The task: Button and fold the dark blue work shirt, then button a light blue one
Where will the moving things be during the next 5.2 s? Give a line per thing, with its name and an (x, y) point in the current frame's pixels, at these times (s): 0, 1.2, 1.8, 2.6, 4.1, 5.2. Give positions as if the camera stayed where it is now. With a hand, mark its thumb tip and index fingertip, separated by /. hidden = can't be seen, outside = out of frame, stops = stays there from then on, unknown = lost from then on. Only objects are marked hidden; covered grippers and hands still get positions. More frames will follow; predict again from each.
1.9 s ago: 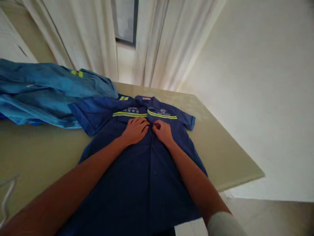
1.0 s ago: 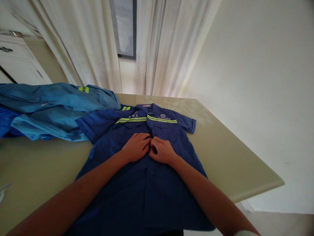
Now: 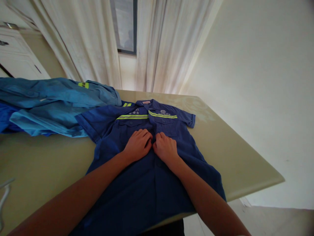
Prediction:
dark blue work shirt with yellow stripe: (151, 146) (151, 144) (151, 142) (152, 151) (152, 151) (151, 154)
left hand: (150, 141)/(151, 141) (150, 142)/(152, 143) (150, 140)/(153, 141) (151, 163)/(157, 162) (158, 165)/(158, 168) (158, 165)/(156, 170)
right hand: (156, 142)/(156, 140) (156, 145)/(155, 145) (157, 140)/(158, 139) (157, 175)/(159, 170) (161, 174)/(159, 174) (163, 175)/(161, 174)

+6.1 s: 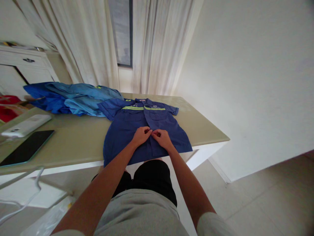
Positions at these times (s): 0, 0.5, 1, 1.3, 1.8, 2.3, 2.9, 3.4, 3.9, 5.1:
dark blue work shirt with yellow stripe: (145, 123) (145, 123) (145, 122) (145, 122) (145, 124) (145, 125) (146, 129) (147, 132) (145, 133) (146, 128)
left hand: (152, 130)/(149, 135) (151, 131)/(148, 134) (151, 131)/(150, 133) (147, 127)/(150, 126) (151, 141)/(152, 140) (151, 140)/(154, 138) (157, 156)/(160, 145) (110, 111)/(103, 109) (101, 104)/(94, 106) (140, 109)/(141, 108)
right hand: (152, 134)/(152, 135) (151, 134)/(151, 136) (152, 133)/(154, 133) (155, 129)/(157, 131) (148, 147)/(152, 138) (166, 135)/(164, 136) (151, 122)/(150, 122) (145, 119)/(148, 114) (142, 118)/(146, 113) (143, 118)/(143, 113)

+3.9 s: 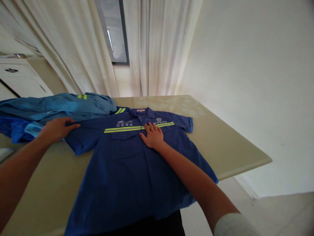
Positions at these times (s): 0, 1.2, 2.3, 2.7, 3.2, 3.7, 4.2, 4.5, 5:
dark blue work shirt with yellow stripe: (146, 154) (146, 146) (149, 146) (149, 147) (149, 147) (146, 147) stops
left hand: (82, 122)/(74, 126) (137, 121)/(139, 118) (145, 135)/(145, 134) (144, 135)/(145, 134) (143, 132)/(145, 132) (147, 131)/(144, 130) (144, 132)/(142, 130) (145, 134)/(144, 125) (141, 127)/(143, 126)
right hand: (140, 134)/(145, 125) (141, 133)/(141, 127) (148, 132)/(148, 133) (148, 135)/(147, 134) (148, 132)/(147, 132) (147, 133)/(146, 133) (146, 132)/(146, 132) (147, 131)/(148, 132) (141, 139)/(146, 133)

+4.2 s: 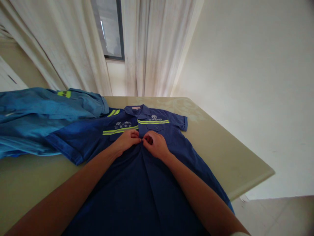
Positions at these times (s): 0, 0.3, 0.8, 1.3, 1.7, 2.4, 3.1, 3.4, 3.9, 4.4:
left hand: (143, 141)/(139, 136) (143, 142)/(142, 131) (138, 133)/(141, 131) (143, 158)/(146, 156) (145, 161)/(143, 161) (144, 162)/(148, 158) (144, 161)/(146, 162) (144, 161)/(147, 163) (144, 160)/(145, 161) (142, 158)/(144, 159)
right hand: (144, 140)/(144, 140) (146, 138)/(146, 139) (139, 149)/(144, 141) (152, 155)/(150, 151) (154, 161)/(149, 152) (151, 159)/(149, 160) (150, 164)/(149, 162) (151, 163)/(149, 163) (149, 162)/(150, 161) (147, 161)/(147, 159)

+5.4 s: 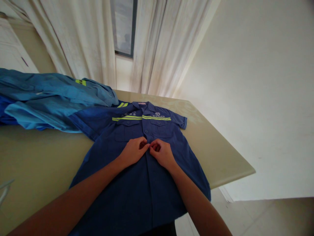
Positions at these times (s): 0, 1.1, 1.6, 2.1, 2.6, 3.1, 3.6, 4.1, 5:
left hand: (149, 144)/(147, 147) (148, 146)/(151, 140) (148, 144)/(149, 145) (146, 150)/(149, 148) (157, 172)/(156, 171) (155, 175)/(156, 172) (155, 173)/(157, 172) stops
right hand: (151, 148)/(150, 147) (150, 144)/(151, 145) (151, 142)/(150, 143) (159, 171)/(157, 165) (166, 170)/(162, 162) (167, 171)/(165, 170) (162, 174)/(161, 170) (162, 177)/(161, 177) (162, 175)/(161, 175)

